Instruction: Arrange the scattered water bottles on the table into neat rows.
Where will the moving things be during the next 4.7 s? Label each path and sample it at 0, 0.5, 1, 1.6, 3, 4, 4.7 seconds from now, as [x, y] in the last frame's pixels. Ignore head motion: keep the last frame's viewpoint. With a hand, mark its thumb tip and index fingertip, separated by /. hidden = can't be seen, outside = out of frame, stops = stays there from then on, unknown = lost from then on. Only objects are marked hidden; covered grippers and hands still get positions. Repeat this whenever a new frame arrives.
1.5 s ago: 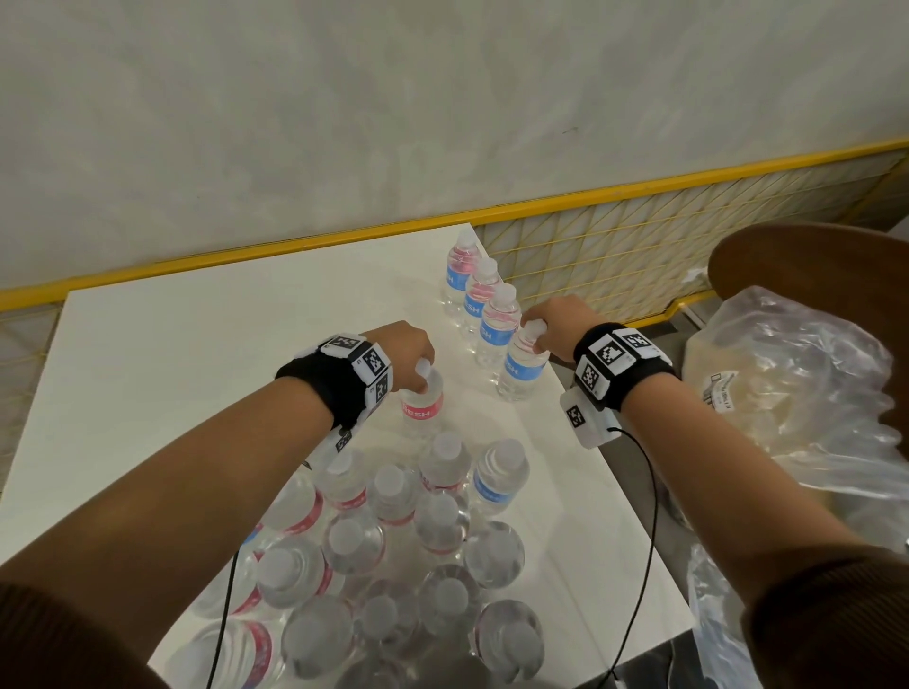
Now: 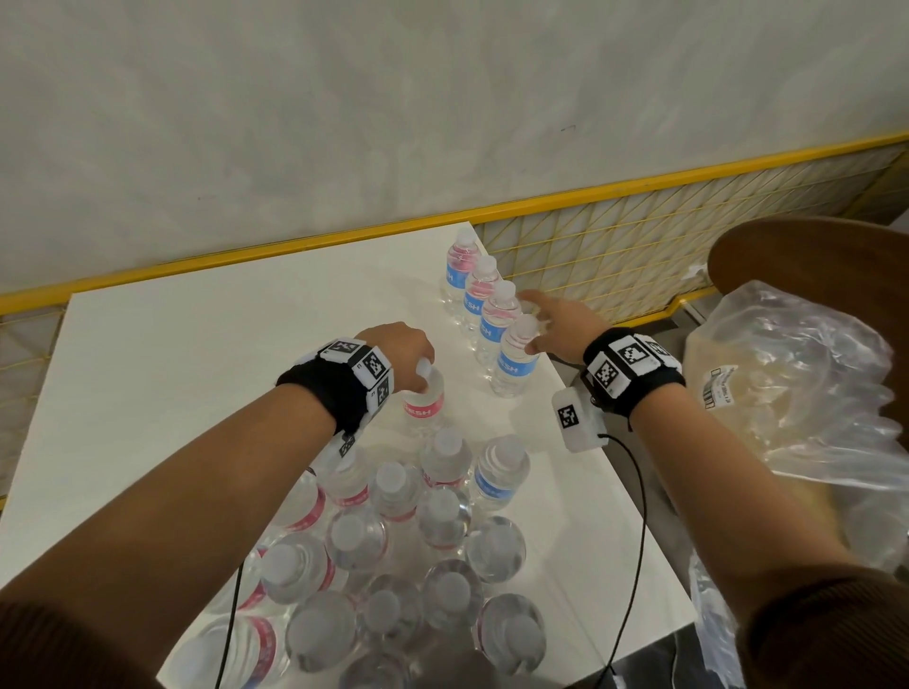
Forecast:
small water bottle: [423, 393] [486, 405] [530, 414] [543, 405] [549, 403] [556, 407] [556, 407]
small water bottle: [498, 470] [498, 470] [498, 470] [498, 470] [498, 470] [499, 473] [559, 440]
left hand: [420, 380]/[414, 375] [482, 400]/[481, 379] [467, 461]/[465, 435] [481, 451]/[481, 440] [455, 444]/[464, 416] stops
right hand: [528, 349]/[520, 296] [499, 408]/[496, 364] [541, 403]/[517, 387] [554, 391]/[538, 366] [557, 383]/[545, 358] [486, 476]/[491, 441] [559, 433]/[561, 404]

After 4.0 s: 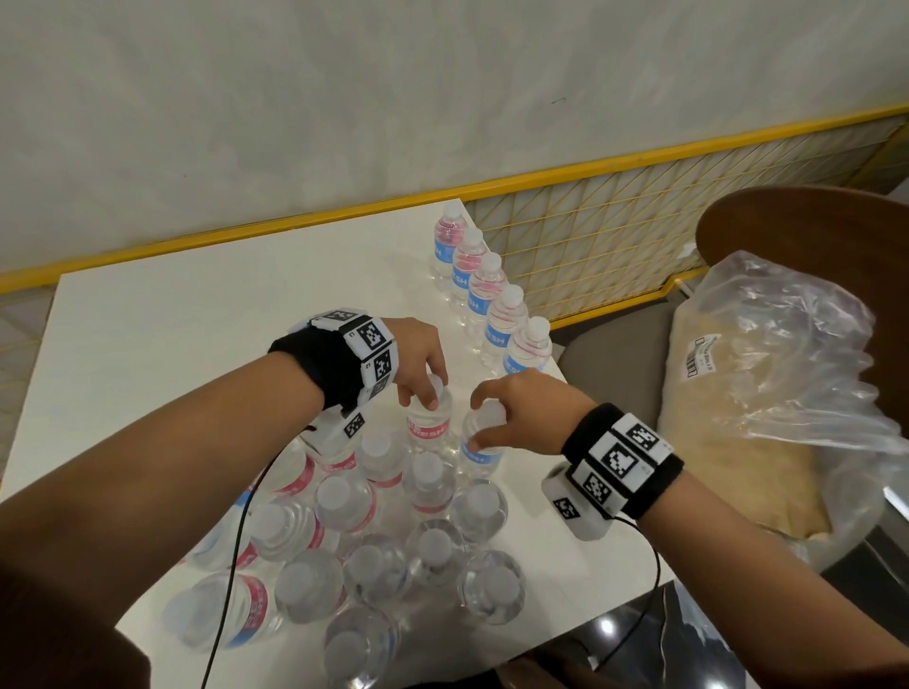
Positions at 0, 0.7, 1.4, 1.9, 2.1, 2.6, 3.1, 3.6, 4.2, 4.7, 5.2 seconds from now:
small water bottle: [483, 438] [542, 405] [548, 399] [547, 394] [534, 374] stops
small water bottle: [429, 413] [428, 414] [427, 413] [427, 416] [427, 415] [428, 415] [402, 368] [394, 320] [411, 283] [411, 255] [415, 254]
small water bottle: [479, 509] [479, 509] [479, 509] [479, 509] [479, 509] [483, 478] [453, 364] [435, 326] [437, 300] [445, 288] [441, 283]
left hand: [440, 404]/[447, 384] [439, 406]/[445, 388] [438, 407]/[444, 390] [437, 408]/[442, 389] [439, 407]/[443, 389] [438, 407]/[443, 387] [410, 350]/[411, 333] [408, 285]/[384, 280] [420, 256]/[406, 244] [411, 241]/[407, 231] [418, 235]/[416, 219]
right hand: [469, 439]/[475, 406] [542, 398]/[545, 372] [554, 392]/[559, 370] [550, 374]/[560, 333] [470, 463]/[473, 428] [486, 464]/[476, 448] [458, 342]/[445, 328] [438, 305]/[435, 292] [445, 271]/[430, 268] [449, 257]/[441, 253] [446, 253]/[435, 245]

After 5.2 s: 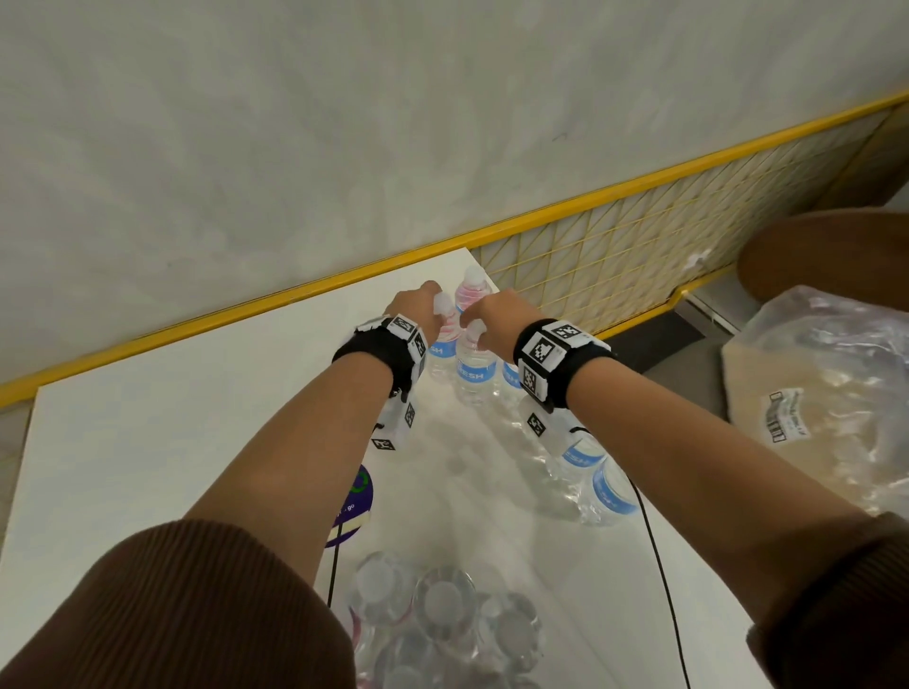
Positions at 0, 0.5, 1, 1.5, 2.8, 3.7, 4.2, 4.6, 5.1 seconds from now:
small water bottle: [442, 334] [437, 325] [440, 325] [438, 324] [436, 324] [435, 317] stops
small water bottle: [476, 364] [473, 360] [469, 355] [467, 353] [465, 351] [470, 340] stops
small water bottle: [445, 601] [445, 601] [445, 601] [445, 601] [445, 601] [452, 583] [457, 438] [460, 418] [467, 408]
small water bottle: [508, 631] [508, 631] [508, 631] [508, 631] [508, 631] [516, 614] [517, 459] [508, 444] [506, 444]
left hand: [441, 310]/[435, 290] [425, 298]/[435, 282] [438, 292]/[442, 276] [439, 288]/[444, 277] [442, 322]/[439, 300] [461, 557]/[475, 542] [475, 425]/[460, 385] [468, 396]/[458, 378] [480, 385]/[475, 369]
right hand: [479, 332]/[464, 321] [480, 330]/[481, 336] [478, 329]/[467, 316] [476, 325]/[466, 312] [483, 340]/[461, 313] [516, 610]/[500, 573] [531, 433]/[499, 428] [517, 425]/[493, 408] [515, 426]/[499, 400]

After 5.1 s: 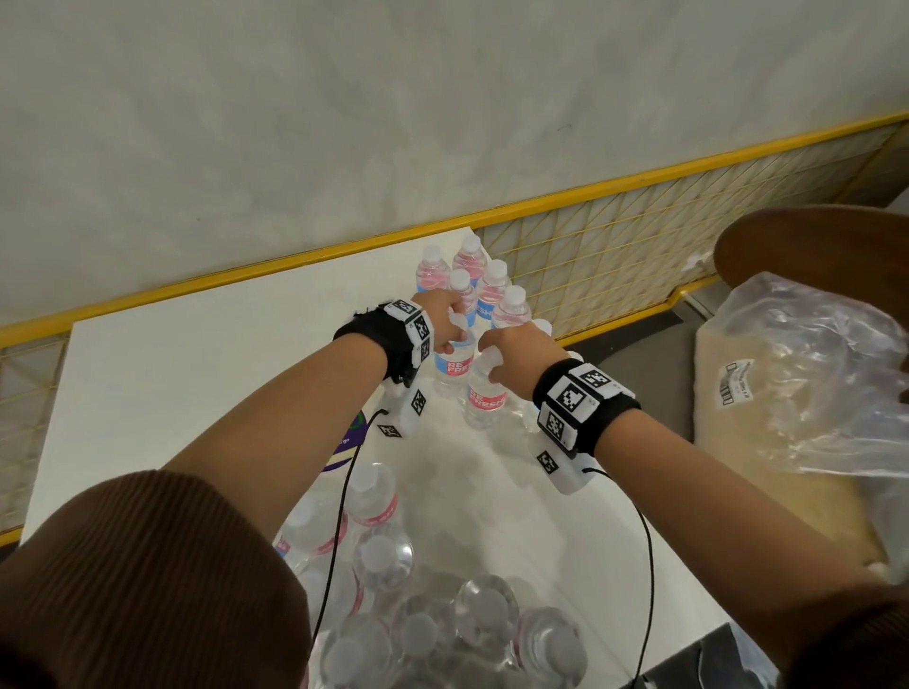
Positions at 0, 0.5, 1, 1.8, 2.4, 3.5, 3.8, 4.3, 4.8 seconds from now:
small water bottle: [453, 354] [458, 346] [458, 346] [458, 346] [455, 353] [468, 340] stops
small water bottle: [486, 389] [487, 383] [487, 380] [487, 377] [485, 382] [494, 374] stops
left hand: [466, 334]/[463, 320] [411, 294]/[408, 277] [420, 295]/[419, 291] [442, 284]/[447, 272] [467, 329]/[466, 314] [479, 315]/[479, 310] [484, 303]/[484, 296] [471, 318]/[468, 297] [479, 305]/[470, 301]
right hand: [493, 368]/[482, 348] [497, 365]/[484, 345] [498, 360]/[486, 346] [500, 359]/[486, 342] [490, 373]/[488, 338] [504, 354]/[497, 323] stops

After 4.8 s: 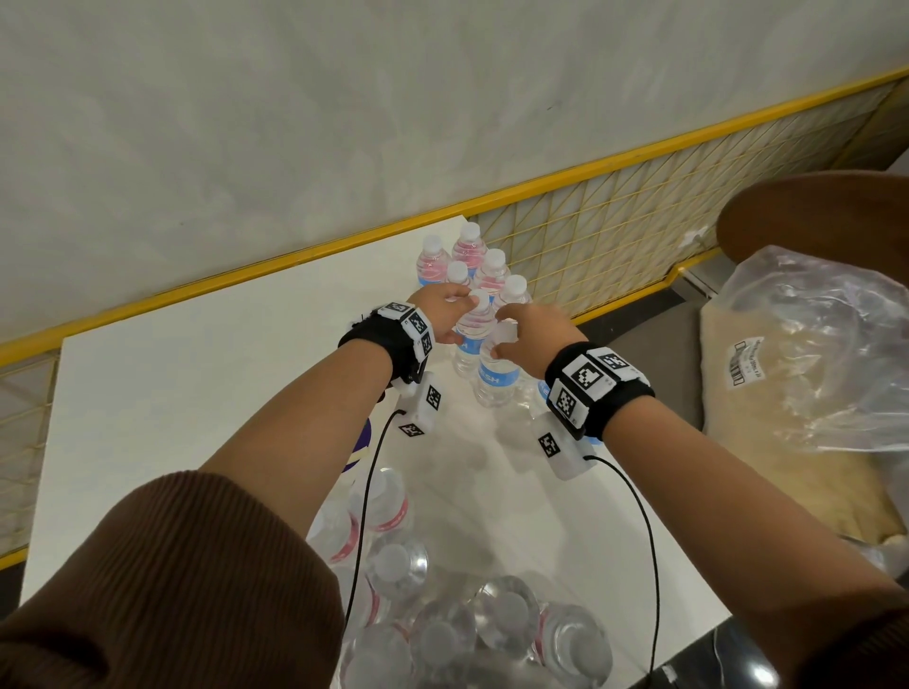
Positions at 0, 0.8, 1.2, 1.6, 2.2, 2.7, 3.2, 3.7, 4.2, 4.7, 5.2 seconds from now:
small water bottle: [497, 364] [498, 367] [501, 370] [519, 364] stops
small water bottle: [379, 499] [379, 499] [379, 499] [379, 499] [378, 492] [475, 447] [503, 420] [517, 413] [521, 411] stops
small water bottle: [396, 564] [396, 564] [396, 564] [396, 564] [401, 564] [521, 465] [548, 453] [549, 452] [551, 449] stops
left hand: [479, 298]/[469, 294] [476, 299]/[468, 291] [477, 307]/[468, 297] [442, 444]/[438, 424] [387, 502]/[410, 474] [503, 421]/[478, 422] [505, 415]/[520, 384] [524, 404]/[528, 365] [541, 383]/[530, 358] [539, 394]/[531, 358] [534, 394]/[529, 358]
right hand: [492, 348]/[499, 314] [507, 341]/[499, 322] [507, 344]/[506, 322] [469, 483]/[462, 456] [410, 573]/[381, 549] [546, 443]/[509, 452] [562, 439]/[545, 411] [560, 446]/[560, 414] [563, 441]/[562, 396] stops

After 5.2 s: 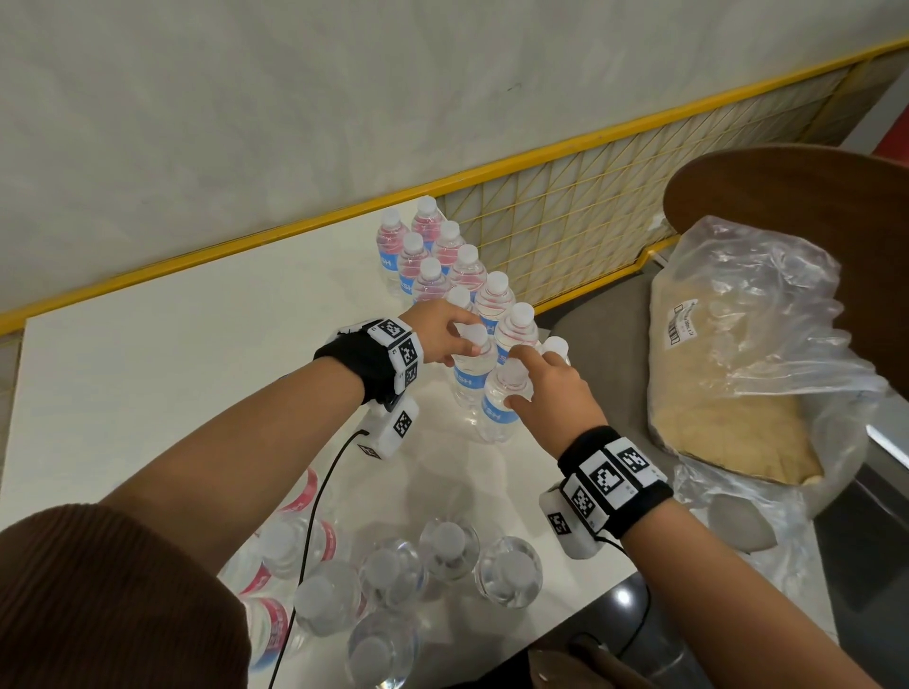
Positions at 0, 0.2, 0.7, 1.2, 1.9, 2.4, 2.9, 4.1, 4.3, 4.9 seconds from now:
small water bottle: [449, 548] [449, 548] [449, 548] [448, 551] [380, 382] [359, 308] [357, 278] [358, 262] stops
small water bottle: [508, 571] [508, 571] [508, 571] [504, 572] [424, 403] [391, 328] [381, 294] stops
left hand: [480, 351]/[479, 320] [483, 348]/[481, 320] [477, 489]/[474, 471] [460, 544]/[457, 514] [381, 364]/[379, 344] [355, 287]/[348, 267] [348, 250]/[346, 234] [360, 241]/[361, 226] stops
right hand: [511, 394]/[509, 349] [510, 394]/[507, 347] [470, 507]/[479, 483] [493, 587]/[487, 545] [417, 376]/[401, 369] [393, 295]/[374, 288] [380, 255]/[369, 258] [372, 246]/[379, 247] [375, 247]/[380, 250] [376, 260]/[385, 253]

